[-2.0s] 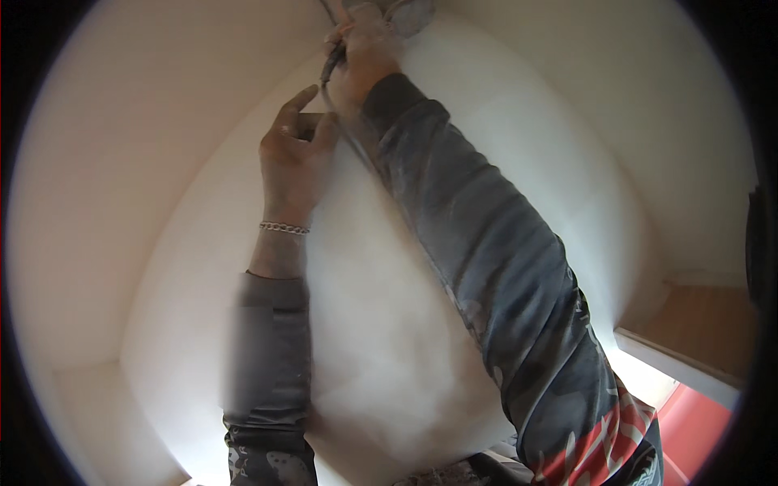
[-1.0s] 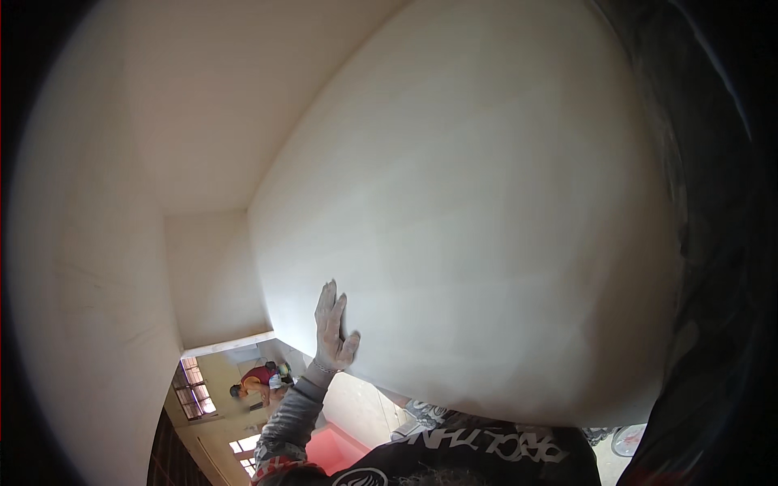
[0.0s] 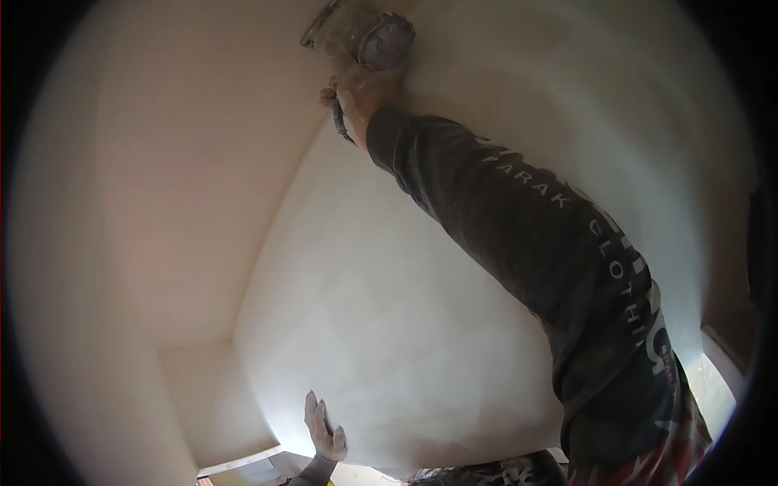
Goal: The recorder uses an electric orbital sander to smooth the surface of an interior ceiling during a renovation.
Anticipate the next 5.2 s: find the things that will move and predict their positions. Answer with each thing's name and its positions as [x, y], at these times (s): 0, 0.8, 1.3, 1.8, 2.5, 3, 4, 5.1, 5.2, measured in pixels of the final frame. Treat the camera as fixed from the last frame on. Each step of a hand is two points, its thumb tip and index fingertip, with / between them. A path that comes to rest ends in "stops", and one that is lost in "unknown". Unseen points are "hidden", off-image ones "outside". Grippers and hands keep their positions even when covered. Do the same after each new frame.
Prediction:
dusty gray corded orbital sander: [362, 36] outside outside outside outside outside [470, 52] hidden hidden
left hand: [340, 427]/[320, 401] [336, 420]/[319, 394] [339, 417]/[321, 392] [344, 416]/[326, 391] [350, 413]/[328, 383] [358, 333]/[323, 304] unknown
right hand: [337, 64]/[336, 70] outside/[384, 7] outside/[398, 0] [383, 7]/[390, 11] outside outside [458, 110]/[512, 73] unknown

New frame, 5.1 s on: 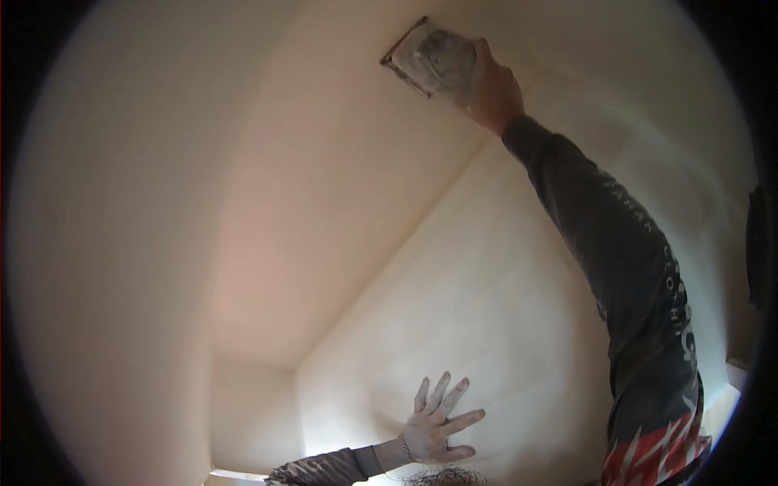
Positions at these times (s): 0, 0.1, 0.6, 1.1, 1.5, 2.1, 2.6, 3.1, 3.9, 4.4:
dusty gray corded orbital sander: [433, 60] [419, 19] outside outside [296, 22] [270, 49] [273, 29] [295, 3] [304, 21] [243, 80]
left hand: [474, 452]/[484, 410] [475, 454]/[485, 410] [504, 444]/[508, 401] [506, 447]/[509, 402] [507, 448]/[509, 402] [507, 447]/[508, 400] [505, 449]/[506, 403] [502, 453]/[503, 408] [499, 457]/[499, 413] [497, 459]/[501, 414]
right hand: [448, 86]/[465, 46] [437, 36]/[456, 4] outside outside [319, 13]/outside [300, 47]/outside [306, 25]/outside outside [285, 4]/outside [277, 84]/[278, 39]

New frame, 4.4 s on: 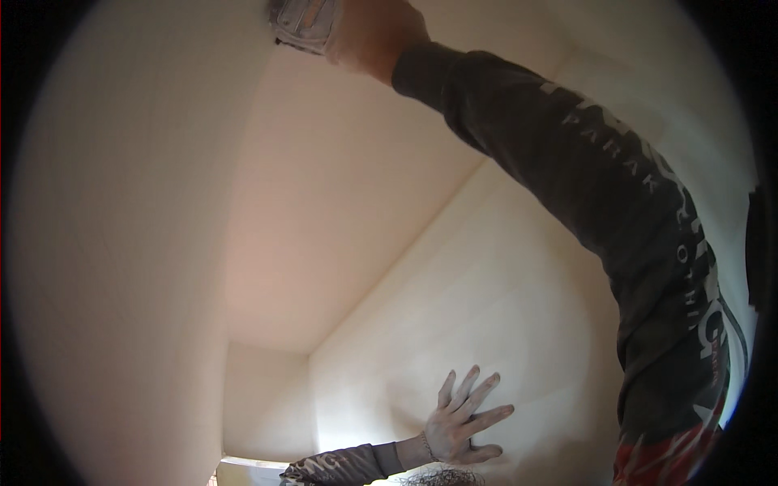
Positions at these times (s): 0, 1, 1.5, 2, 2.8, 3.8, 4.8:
dusty gray corded orbital sander: [306, 22] outside outside hidden hidden hidden [223, 169]
left hand: [500, 451]/[512, 404] [493, 454]/[503, 410] [493, 453]/[504, 410] [496, 455]/[506, 412] [499, 460]/[508, 414] [502, 450]/[508, 411] [219, 181]/[236, 161]
right hand: [343, 32]/outside outside outside [322, 5]/outside [272, 108]/[299, 25] [253, 194]/[269, 124] [247, 174]/[238, 126]

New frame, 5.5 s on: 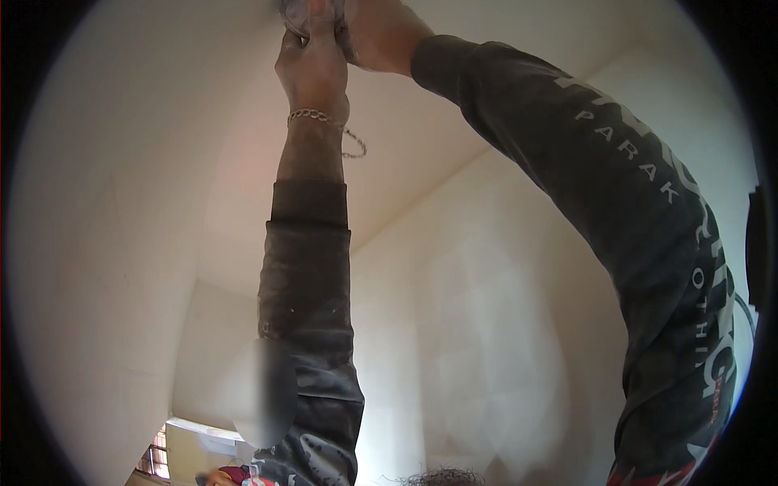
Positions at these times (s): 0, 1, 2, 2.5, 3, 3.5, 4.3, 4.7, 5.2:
dusty gray corded orbital sander: [310, 12] [277, 83] [270, 95] [262, 118] [233, 110] [219, 142] [229, 135] [245, 131] [306, 99]
left hand: [313, 8]/[320, 15] [266, 97]/[282, 89] [250, 119]/[270, 107] [239, 145]/[264, 131] [214, 133]/[235, 121] [209, 158]/[228, 142] [223, 143]/[233, 134] [240, 135]/[243, 132] [293, 88]/[283, 89]
right hand: [334, 20]/outside [295, 96]/[300, 63] [279, 122]/[283, 90] [284, 160]/[286, 120] [243, 149]/[253, 106] [230, 159]/[234, 124] [245, 160]/[247, 94] [254, 158]/[268, 102] [290, 115]/[319, 78]

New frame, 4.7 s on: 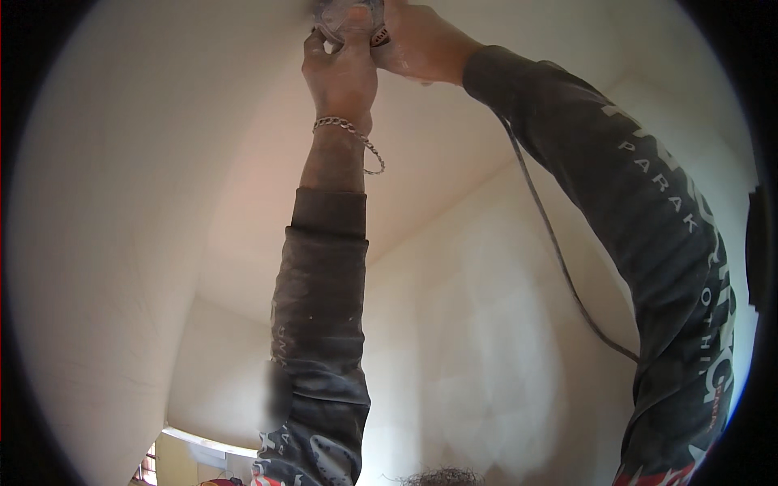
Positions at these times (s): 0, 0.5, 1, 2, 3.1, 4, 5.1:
dusty gray corded orbital sander: [351, 17] [411, 13] outside outside outside outside outside
left hand: [365, 6]/[332, 28] outside/[376, 2] outside outside outside/[317, 13] outside/[385, 1] outside
right hand: [359, 51]/outside [393, 24]/outside [403, 15]/outside outside [332, 29]/outside [431, 21]/outside outside

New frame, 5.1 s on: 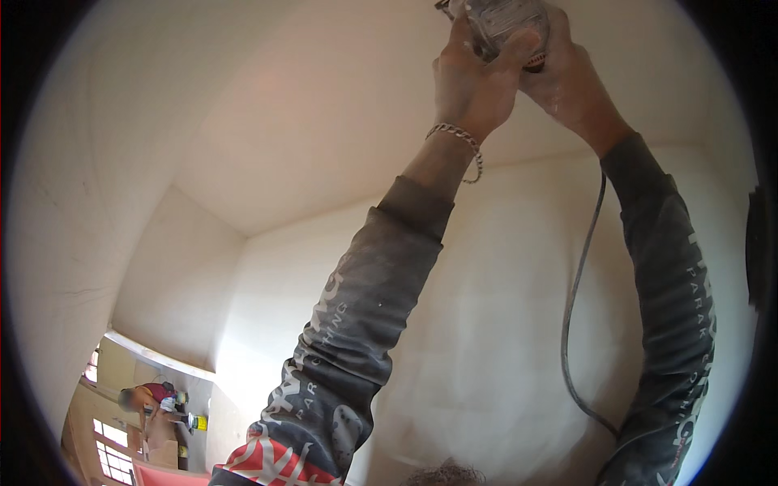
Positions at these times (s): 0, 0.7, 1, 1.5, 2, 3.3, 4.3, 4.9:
dusty gray corded orbital sander: [501, 24] [399, 35] [395, 53] [377, 26] [356, 21] [441, 19] [453, 14] [446, 12]
left hand: [529, 31]/[492, 13] [406, 49]/[386, 45] [398, 64]/[375, 56] [383, 33]/[366, 35] [362, 29]/[352, 35] [459, 18]/[422, 11] [461, 2]/[435, 6] outside
right hand: [499, 63]/[533, 10] [406, 87]/[430, 19] [395, 99]/[416, 27] [373, 74]/[405, 1] [353, 68]/outside [431, 48]/outside [436, 35]/outside [430, 20]/outside

